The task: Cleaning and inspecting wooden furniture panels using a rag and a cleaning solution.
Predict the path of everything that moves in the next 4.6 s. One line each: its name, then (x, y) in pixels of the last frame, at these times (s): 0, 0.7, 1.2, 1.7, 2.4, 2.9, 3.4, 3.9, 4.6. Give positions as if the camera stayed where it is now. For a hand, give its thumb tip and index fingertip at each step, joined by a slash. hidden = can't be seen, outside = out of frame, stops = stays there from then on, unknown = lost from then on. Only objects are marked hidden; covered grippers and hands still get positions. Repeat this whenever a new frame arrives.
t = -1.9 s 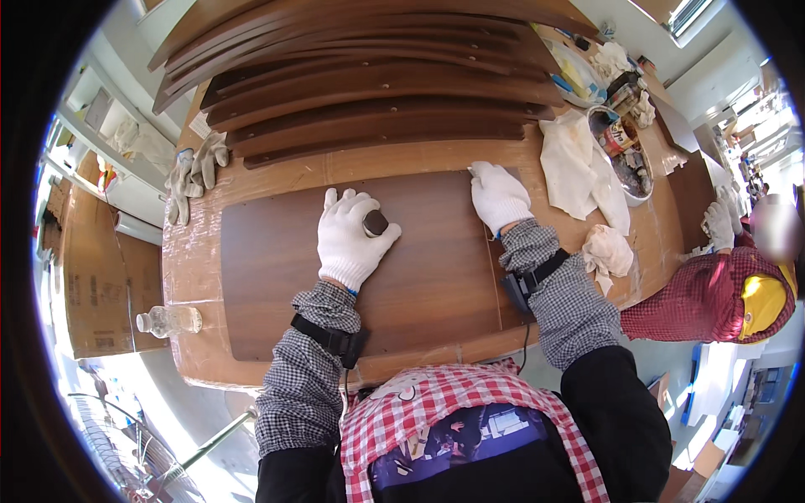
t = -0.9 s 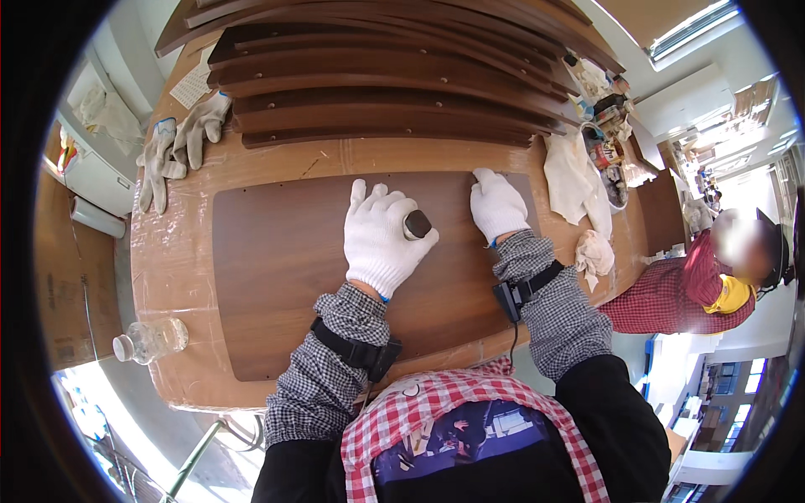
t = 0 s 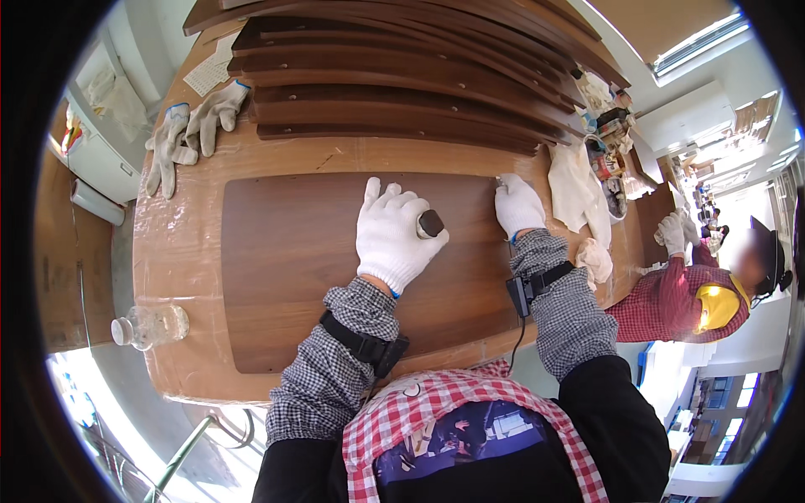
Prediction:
cloth-wrapped applicator with dark tip: (430, 224) (431, 225) (416, 224) (398, 213) (401, 270) (417, 280) (429, 277) (432, 272) (424, 265)
small knife with black handle: (501, 184) (523, 185) (549, 215) (549, 215) (549, 215) (544, 208) (555, 226) (523, 312) (521, 310)
white work glove with blue cuff: (394, 238) (394, 239) (385, 238) (375, 235) (390, 294) (395, 294) (403, 292) (404, 289) (395, 285)
left hand: (437, 230)/(421, 215) (438, 230)/(423, 215) (429, 231)/(415, 211) (418, 223)/(407, 208) (431, 281)/(420, 256) (431, 284)/(428, 260) (443, 280)/(434, 264) (446, 278)/(435, 262) (438, 275)/(425, 256)
right hand: (497, 185)/(498, 176) (524, 187)/(523, 179) (443, 191)/(460, 172) (538, 189)/(541, 181) (548, 297)/(557, 284) (534, 216)/(542, 219) (549, 235)/(549, 230) (527, 324)/(529, 305) (522, 323)/(519, 302)

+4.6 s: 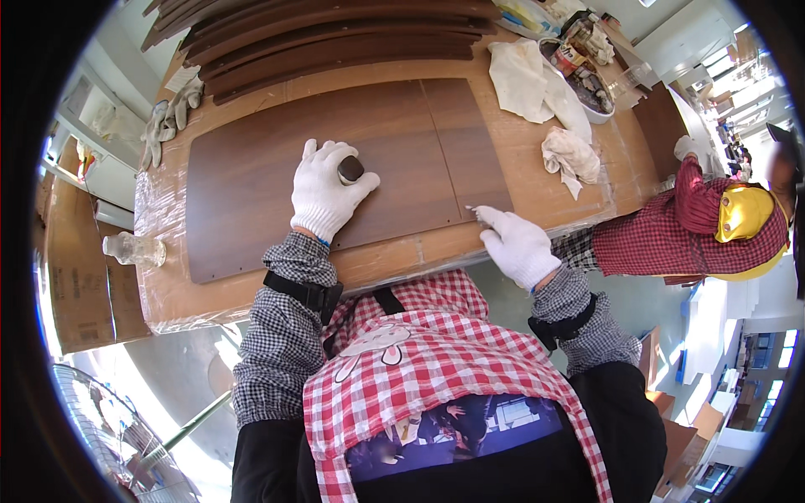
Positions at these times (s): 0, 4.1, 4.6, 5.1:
cloth-wrapped applicator with dark tip: (350, 170) (318, 186) stops
white work glove with blue cuff: (323, 192) (433, 141) (430, 139) (435, 144)
right hand: (487, 230)/(483, 208) (371, 128)/(373, 122) (352, 131)/(355, 127) (353, 127)/(356, 126)

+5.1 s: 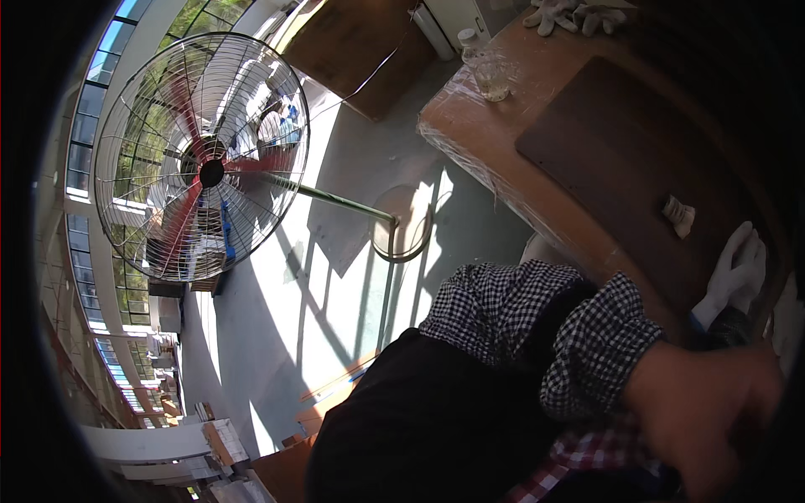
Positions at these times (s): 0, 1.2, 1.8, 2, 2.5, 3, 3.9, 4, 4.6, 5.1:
white work glove with blue cuff: (732, 277) (705, 263) stops
right hand: (709, 195)/(707, 194) (738, 220)/(728, 230) (739, 220)/(729, 229) (740, 221)/(730, 229) (745, 222)/(737, 230) (744, 221)/(734, 230) stops

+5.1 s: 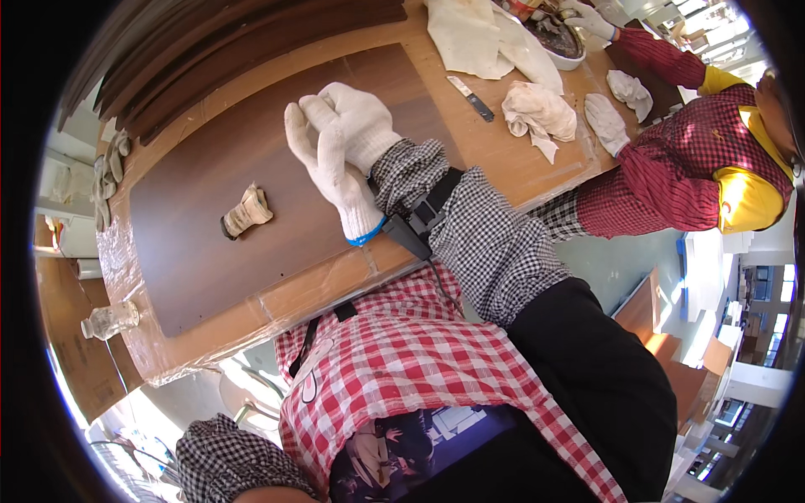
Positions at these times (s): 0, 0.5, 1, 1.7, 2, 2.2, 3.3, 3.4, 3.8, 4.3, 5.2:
white work glove with blue cuff: (333, 172) (366, 156) (341, 164) (332, 172) (323, 175) (328, 172) (318, 203) (321, 210) (322, 236) (290, 249) (245, 259)
left hand: (318, 126)/(289, 108) (330, 109)/(294, 103) (337, 115)/(294, 101) (324, 133)/(292, 109) (255, 159)/(234, 133) (194, 398)/(201, 292) (325, 259)/(311, 241) (332, 284)/(307, 257) (358, 298)/(348, 288) (316, 271)/(332, 255) (242, 215)/(267, 170)
right hand: (304, 103)/(315, 115) (316, 95)/(322, 106) (310, 97)/(321, 106) (307, 104)/(319, 116) (294, 107)/(309, 117) (302, 104)/(315, 112) (322, 243)/(339, 231) (327, 229)/(336, 233) (320, 241)/(322, 249) (293, 261)/(303, 269) (279, 362)/(296, 333)

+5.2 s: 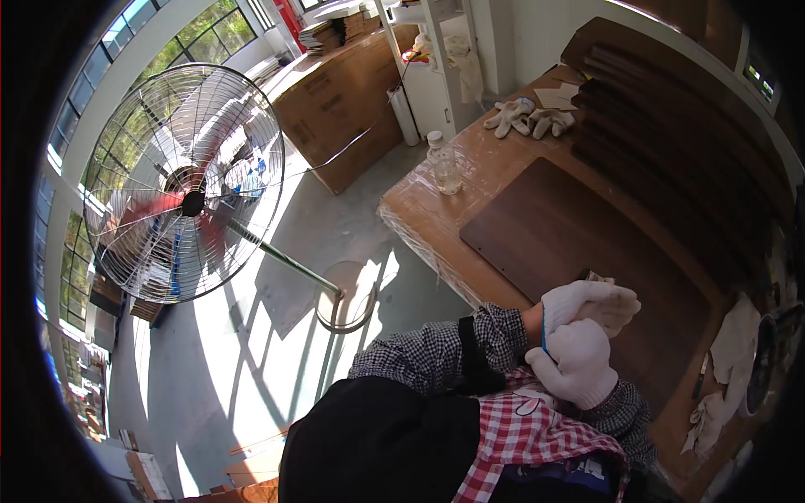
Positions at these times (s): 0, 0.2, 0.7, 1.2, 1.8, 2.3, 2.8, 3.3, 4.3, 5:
cloth-wrapped applicator with dark tip: (596, 277) hidden hidden hidden hidden (584, 283) (654, 345) (723, 339) (718, 316) (716, 324)
white work glove with blue cuff: (587, 306) (587, 288) (590, 283) (583, 290) (589, 298) (552, 278) (625, 321) (582, 241) stops
left hand: (611, 291)/(633, 290) (607, 258)/(634, 275) (616, 246)/(636, 261) (604, 268)/(624, 268) (619, 301)/(619, 301) (578, 303)/(584, 254) (643, 355)/(663, 329) (606, 260)/(611, 224) stops
right hand: (526, 357)/(550, 361) (529, 358)/(551, 363) (530, 353)/(550, 355) (524, 361)/(545, 361) (531, 362)/(541, 360) (650, 385)/(648, 386) (637, 347)/(650, 330) (719, 342)/(722, 336) (717, 319)/(719, 314) (710, 327)/(712, 324)

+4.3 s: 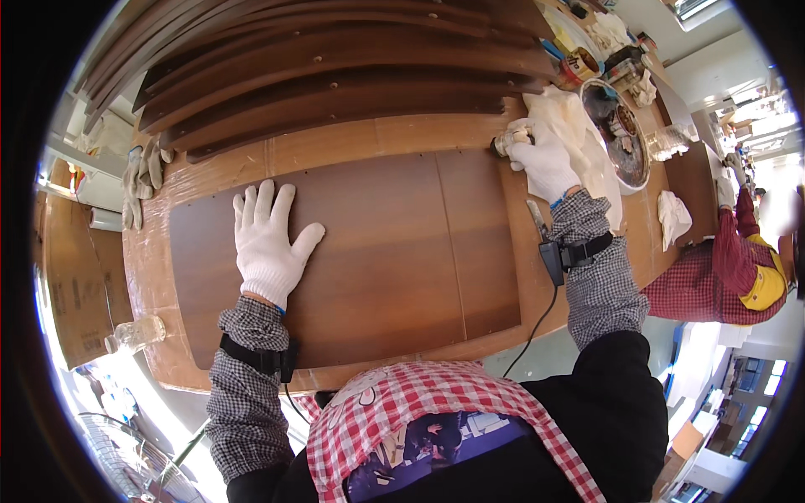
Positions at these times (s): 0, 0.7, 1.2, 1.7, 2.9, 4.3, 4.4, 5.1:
cloth-wrapped applicator with dark tip: (511, 141) (516, 150) (518, 172) (548, 322) (522, 137) (487, 138) (495, 135) (414, 145)
white work glove with blue cuff: (269, 244) (272, 242) (269, 238) (268, 232) (257, 218) (260, 236) stops
left hand: (310, 226)/(283, 187) (312, 223)/(285, 185) (308, 220)/(282, 185) (307, 214)/(283, 178) (301, 200)/(271, 171) (295, 211)/(273, 186) stops
right hand: (511, 142)/(510, 131) (509, 156)/(509, 147) (514, 178)/(514, 168) (545, 334)/(544, 318) (520, 134)/(514, 117) (479, 138)/(476, 131) (495, 138)/(492, 128) (414, 153)/(409, 142)

